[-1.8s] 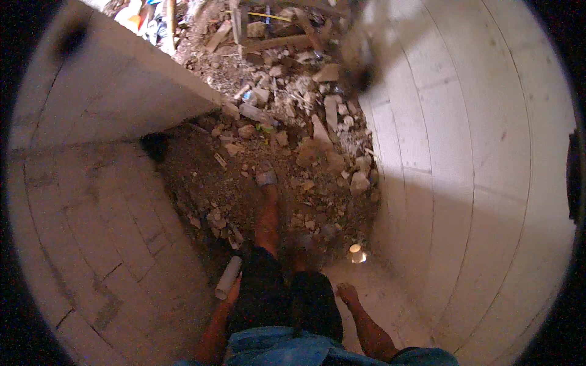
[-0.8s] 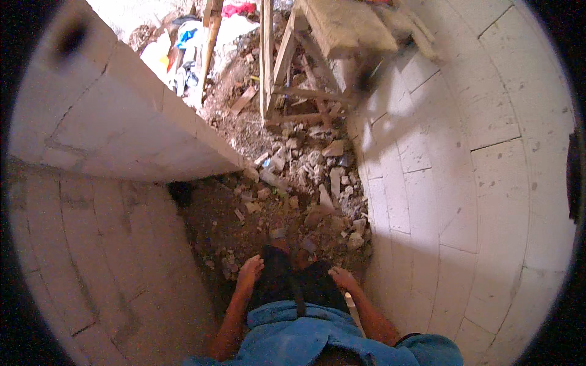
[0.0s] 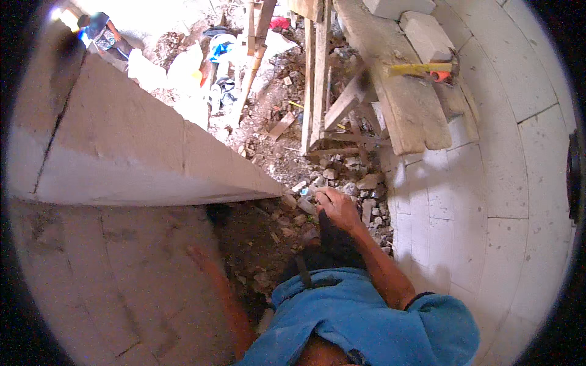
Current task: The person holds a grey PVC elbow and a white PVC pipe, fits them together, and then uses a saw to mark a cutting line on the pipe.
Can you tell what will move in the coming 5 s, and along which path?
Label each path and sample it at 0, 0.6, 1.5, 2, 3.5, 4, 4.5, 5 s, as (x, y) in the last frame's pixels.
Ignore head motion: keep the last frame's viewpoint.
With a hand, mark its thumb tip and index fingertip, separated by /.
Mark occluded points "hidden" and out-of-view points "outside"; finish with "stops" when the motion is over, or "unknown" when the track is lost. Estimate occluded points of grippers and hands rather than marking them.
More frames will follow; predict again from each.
grey PVC elbow: hidden (224, 89) (224, 89) (224, 89) (220, 83) (196, 102) (182, 102) (174, 118)
left hand: (213, 248)/(212, 244) (212, 180)/(213, 185) (210, 148)/(215, 159) (209, 148)/(218, 157) (221, 118)/(218, 137) (177, 102)/(178, 112) (175, 115)/(182, 111) (171, 121)/(173, 121)
right hand: (319, 197)/(320, 192) (300, 167)/(301, 164) (309, 122)/(311, 124) (267, 110)/(274, 110) (221, 88)/(221, 86) (196, 87)/(197, 90) (178, 94)/(180, 94) (153, 79)/(156, 82)

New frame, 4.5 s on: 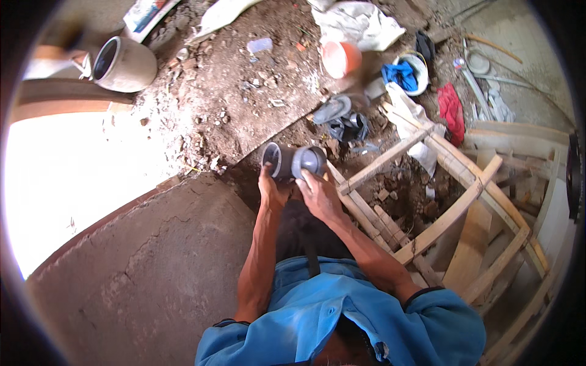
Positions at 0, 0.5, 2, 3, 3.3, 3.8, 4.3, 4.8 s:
grey PVC elbow: (293, 162) (260, 174) (113, 86) (55, 115) (49, 144) (54, 176) (57, 197) (64, 229)
left hand: (267, 164)/(281, 161) (252, 191)/(254, 188) (114, 103)/(136, 104) (69, 176)/(73, 175) (76, 187)/(82, 187) (70, 224)/(74, 223) (111, 208)/(115, 206) (99, 219)/(103, 216)
right hand: (298, 184)/(302, 174) (297, 150)/(299, 136) (93, 98)/(104, 61) (48, 122)/(54, 106) (43, 150)/(47, 138) (48, 179)/(54, 174) (53, 201)/(56, 196) (61, 233)/(63, 226)

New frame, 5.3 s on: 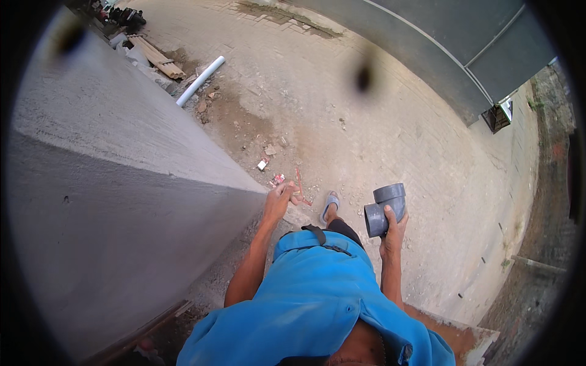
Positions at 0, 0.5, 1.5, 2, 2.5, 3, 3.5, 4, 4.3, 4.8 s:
grey PVC elbow: (385, 209) (327, 81) (242, 25) (204, 56) (228, 51) (236, 38) (231, 46) (212, 48) (201, 61) (162, 71)
white PVC pipe: (200, 81) (200, 81) (200, 81) (200, 81) (200, 81) (215, 66) (225, 31) (219, 18) (218, 21) (204, 25)
left hand: (293, 186)/(294, 185) (300, 109)/(316, 115) (239, 22)/(236, 34) (213, 55)/(195, 58) (221, 53)/(229, 56) (232, 46)/(240, 41) (225, 53)/(233, 48) (206, 52)/(212, 50) (194, 62)/(202, 67) (159, 69)/(162, 75)
right hand: (389, 209)/(399, 205) (326, 80)/(337, 74) (250, 18)/(253, 26) (232, 26)/(235, 29) (213, 59)/(210, 60) (211, 80)/(202, 81) (227, 17)/(236, 23) (223, 6)/(232, 12) (233, 3)/(227, 8) outside

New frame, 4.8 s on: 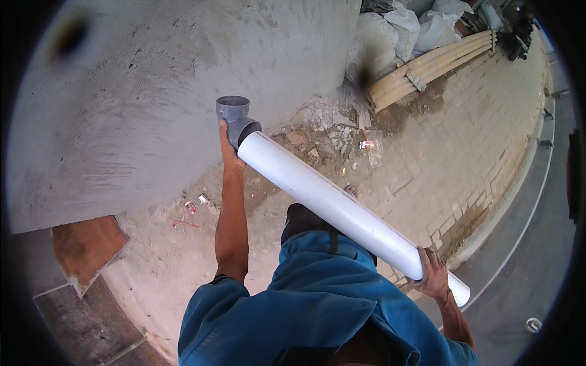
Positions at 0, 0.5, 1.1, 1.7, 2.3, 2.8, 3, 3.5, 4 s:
grey PVC elbow: (237, 120) (234, 119) (237, 118) (231, 122) (234, 110) (238, 99) (235, 101) (224, 105) (206, 107)
white PVC pipe: (348, 215) (340, 220) (337, 218) (336, 215) (324, 219) (319, 219) stops
left hand: (222, 121)/(237, 118) (216, 126)/(235, 117) (221, 123)/(235, 118) (218, 124)/(234, 119) (217, 119)/(237, 111) (217, 112)/(244, 97) (217, 110)/(237, 101) (207, 127)/(232, 99) (196, 122)/(207, 105)
right hand: (413, 277)/(423, 248) (405, 287)/(419, 259) (401, 289)/(413, 259) (394, 287)/(402, 253) (380, 301)/(388, 258) (364, 295)/(366, 258) (365, 293)/(367, 256) (353, 293)/(363, 248) (381, 268)/(377, 253)

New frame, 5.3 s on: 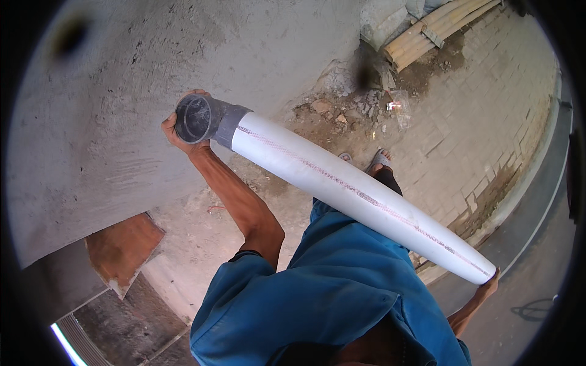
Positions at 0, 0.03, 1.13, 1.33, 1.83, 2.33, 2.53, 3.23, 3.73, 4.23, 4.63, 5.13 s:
grey PVC elbow: (209, 121) (209, 121) (324, 85) (336, 75) (379, 68) (393, 78) (394, 82) (382, 83) (368, 84) (366, 84) (383, 87) (396, 81)
white PVC pipe: (357, 194) (357, 195) (418, 197) (429, 191) (450, 180) (438, 166) (423, 156) (405, 147) (399, 152) (390, 160) (394, 161) (409, 157)
left hand: (172, 115)/(195, 93) (171, 116)/(194, 95) (310, 87)/(324, 89) (329, 86)/(342, 85) (384, 113)/(394, 112) (413, 134)/(411, 141) (401, 124)/(399, 131) (378, 112)/(380, 118) (384, 126)/(383, 133) (386, 138)/(383, 145) (389, 145)/(386, 152) (396, 111)/(395, 117)
right hand: (497, 269)/(492, 268) (498, 270)/(493, 269) (489, 287)/(482, 297) (495, 283)/(486, 291) (509, 272)/(501, 273) (495, 236)/(484, 242) (474, 220)/(463, 223) (449, 197)/(441, 201) (451, 211)/(444, 216) (431, 220)/(436, 225) (402, 205)/(412, 198) (417, 223)/(425, 208)

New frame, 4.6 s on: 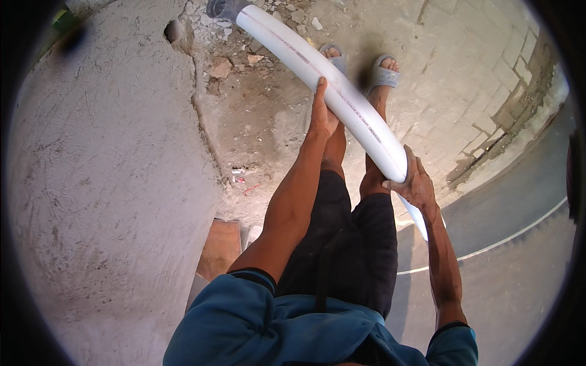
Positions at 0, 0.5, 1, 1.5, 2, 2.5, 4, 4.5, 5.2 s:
grey PVC elbow: (225, 8) (205, 2) outside (181, 28) (179, 106) (226, 192) (268, 313) (261, 312) (261, 336)
white PVC pipe: (346, 101) (357, 105) (366, 117) (366, 127) (352, 152) (357, 208) (246, 300) (244, 290) (249, 298)
left hand: (320, 79)/(332, 77) (265, 38)/(288, 31) (245, 32)/(271, 23) (254, 66)/(277, 47) (249, 127)/(268, 101) (291, 208)/(301, 176) (273, 321)/(273, 313) (247, 298)/(254, 287) (254, 309)/(256, 305)
right hand: (385, 184)/(410, 147) (416, 213)/(432, 174) (428, 230)/(445, 191) (444, 236)/(461, 196) (442, 236)/(459, 180) (367, 234)/(355, 178) (246, 303)/(248, 284) (247, 296)/(241, 286) (227, 259)/(224, 252)

